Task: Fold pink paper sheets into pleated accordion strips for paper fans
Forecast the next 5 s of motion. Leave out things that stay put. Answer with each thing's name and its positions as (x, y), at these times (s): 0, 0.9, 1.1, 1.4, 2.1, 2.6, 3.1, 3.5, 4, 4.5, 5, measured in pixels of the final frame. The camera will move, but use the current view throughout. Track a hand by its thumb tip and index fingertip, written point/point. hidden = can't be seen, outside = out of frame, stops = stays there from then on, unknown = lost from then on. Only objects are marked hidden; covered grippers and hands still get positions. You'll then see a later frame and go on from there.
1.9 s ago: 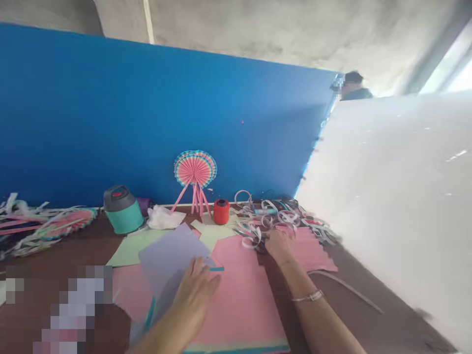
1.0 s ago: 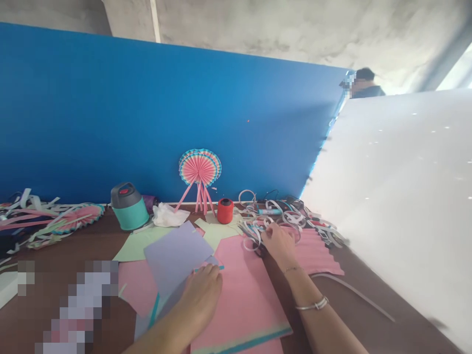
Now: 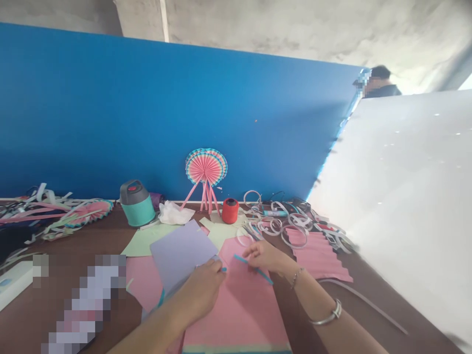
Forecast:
teal paper strip: (254, 267) (254, 250) (246, 264) (243, 266) stops
left hand: (216, 282)/(222, 290) (216, 280)/(222, 290) (216, 280)/(220, 290) (217, 279)/(222, 286) (216, 278)/(221, 286) (217, 279)/(222, 286) (217, 279)/(223, 285) (217, 279)/(221, 287) (218, 277)/(224, 285) (218, 279)/(228, 279) (214, 282)/(224, 283)
right hand: (252, 266)/(241, 260) (252, 251)/(251, 256) (247, 260)/(246, 267) (245, 260)/(244, 270) (244, 261)/(245, 271) (244, 261)/(245, 271) (245, 263)/(244, 271) (244, 262)/(244, 272) (245, 263)/(245, 272) (245, 264)/(244, 272) (249, 264)/(250, 271)

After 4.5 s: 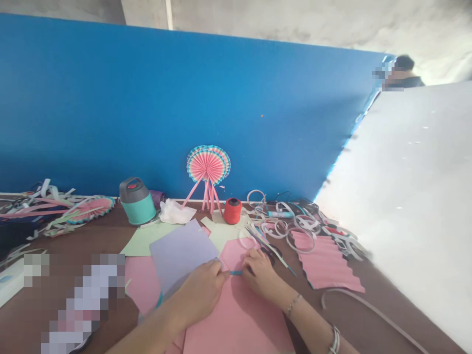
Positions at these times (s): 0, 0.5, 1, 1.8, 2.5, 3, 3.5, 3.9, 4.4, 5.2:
left hand: (218, 284)/(228, 284) (214, 287)/(225, 288) (213, 288)/(226, 287) (213, 288)/(226, 286) (212, 289)/(226, 285) (223, 288)/(226, 285) (223, 288)/(226, 287) (214, 291)/(221, 289) (218, 291)/(220, 292) unknown
right hand: (247, 268)/(246, 276) (251, 268)/(252, 275) (252, 268)/(253, 275) (255, 269)/(257, 275) (272, 270)/(272, 272) (271, 270)/(269, 274) (267, 271)/(268, 277) (268, 269)/(269, 272) (263, 271)/(266, 274) (262, 270)/(263, 270)

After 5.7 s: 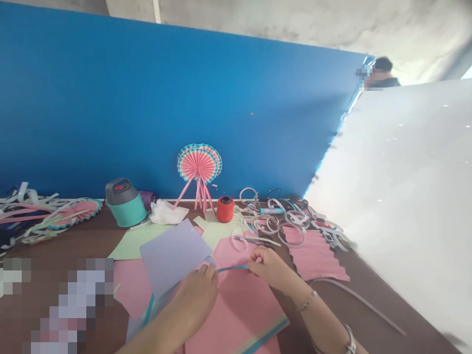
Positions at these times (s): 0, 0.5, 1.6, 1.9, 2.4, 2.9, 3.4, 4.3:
left hand: (209, 287)/(214, 288) (212, 288)/(215, 289) (213, 290)/(214, 283) (214, 291)/(215, 284) (214, 291)/(214, 284) (216, 295)/(215, 285) stops
right hand: (252, 267)/(256, 270) (256, 260)/(255, 265) (257, 257)/(258, 263) (256, 259)/(258, 265) (255, 258)/(260, 267) (256, 256)/(253, 260) (257, 260)/(256, 266) (256, 255)/(256, 261)

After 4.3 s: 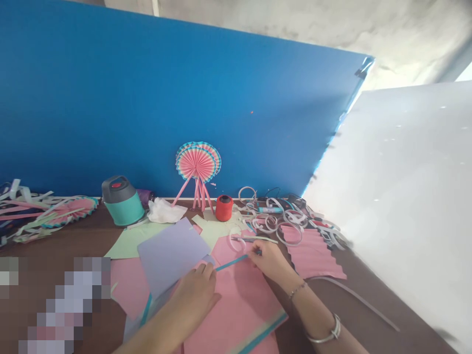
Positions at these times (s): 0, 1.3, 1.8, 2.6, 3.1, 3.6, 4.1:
pink paper sheet with teal and green border: (229, 306) (228, 307) (229, 307) (229, 308) (228, 307) (228, 303) (214, 294)
teal paper strip: (233, 262) (233, 262) (233, 262) (233, 263) (232, 262) (232, 259) (226, 253)
left hand: (215, 294)/(214, 283) (215, 293)/(214, 283) (215, 292)/(214, 284) (214, 292)/(214, 285) (214, 294)/(214, 287) (215, 290)/(216, 286) (211, 258)/(212, 241)
right hand: (254, 254)/(254, 260) (254, 254)/(255, 260) (255, 254)/(253, 261) (253, 254)/(252, 258) (252, 253)/(255, 260) (254, 251)/(255, 256) (246, 250)/(248, 253)

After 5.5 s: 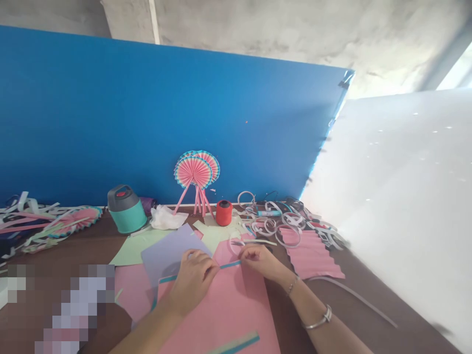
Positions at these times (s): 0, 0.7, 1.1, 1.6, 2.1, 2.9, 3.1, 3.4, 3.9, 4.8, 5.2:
pink paper sheet with teal and green border: (210, 310) (216, 310) (223, 317) stops
teal paper strip: (229, 265) (229, 264) (241, 278) (248, 279) hidden hidden hidden hidden hidden hidden hidden
pale green paper strip: (259, 241) (259, 241) (258, 241) (240, 250) (222, 268) (221, 275) (221, 275) (218, 270) (214, 275) stops
left hand: (214, 265)/(215, 279) (216, 263)/(218, 275) (225, 282)/(228, 291) (215, 263)/(220, 264) (206, 267)/(200, 273) (198, 253)/(190, 263) (210, 272)/(204, 276) (199, 269)/(194, 275) (188, 274)/(182, 278) stops
right hand: (243, 261)/(243, 267) (270, 229)/(274, 242) (266, 238)/(262, 240) (247, 247)/(246, 251) (228, 269)/(227, 274) (231, 274)/(229, 280) (231, 273)/(229, 281) (230, 276)/(226, 281) (228, 278)/(219, 278) stops

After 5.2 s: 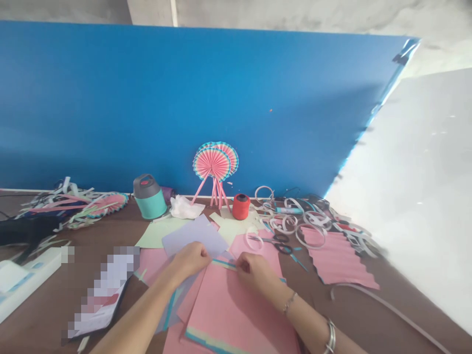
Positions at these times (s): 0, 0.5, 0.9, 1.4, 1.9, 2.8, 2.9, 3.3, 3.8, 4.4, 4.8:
teal paper strip: hidden hidden hidden hidden hidden (255, 272) (255, 272) (267, 274) (267, 274) (262, 275) (260, 272)
pale green paper strip: (232, 267) (233, 266) (233, 266) (232, 267) (228, 266) (223, 266) (223, 265) hidden hidden hidden hidden
left hand: (205, 262)/(200, 265) (206, 259)/(204, 263) (207, 259)/(205, 263) (208, 259)/(204, 257) (211, 248)/(210, 251) (237, 283)/(241, 282) (237, 284)/(243, 281) (238, 285)/(244, 279) (239, 287)/(242, 280) (239, 282)/(238, 284) (237, 281)/(236, 287)
right hand: (245, 273)/(236, 272) (246, 272)/(238, 268) (248, 272)/(240, 267) (249, 268)/(244, 264) (250, 266)/(257, 257) (255, 249)/(254, 254) (257, 246)/(254, 251) (266, 216)/(261, 219) (265, 214)/(264, 212) (265, 217)/(263, 218) (272, 212)/(267, 213)

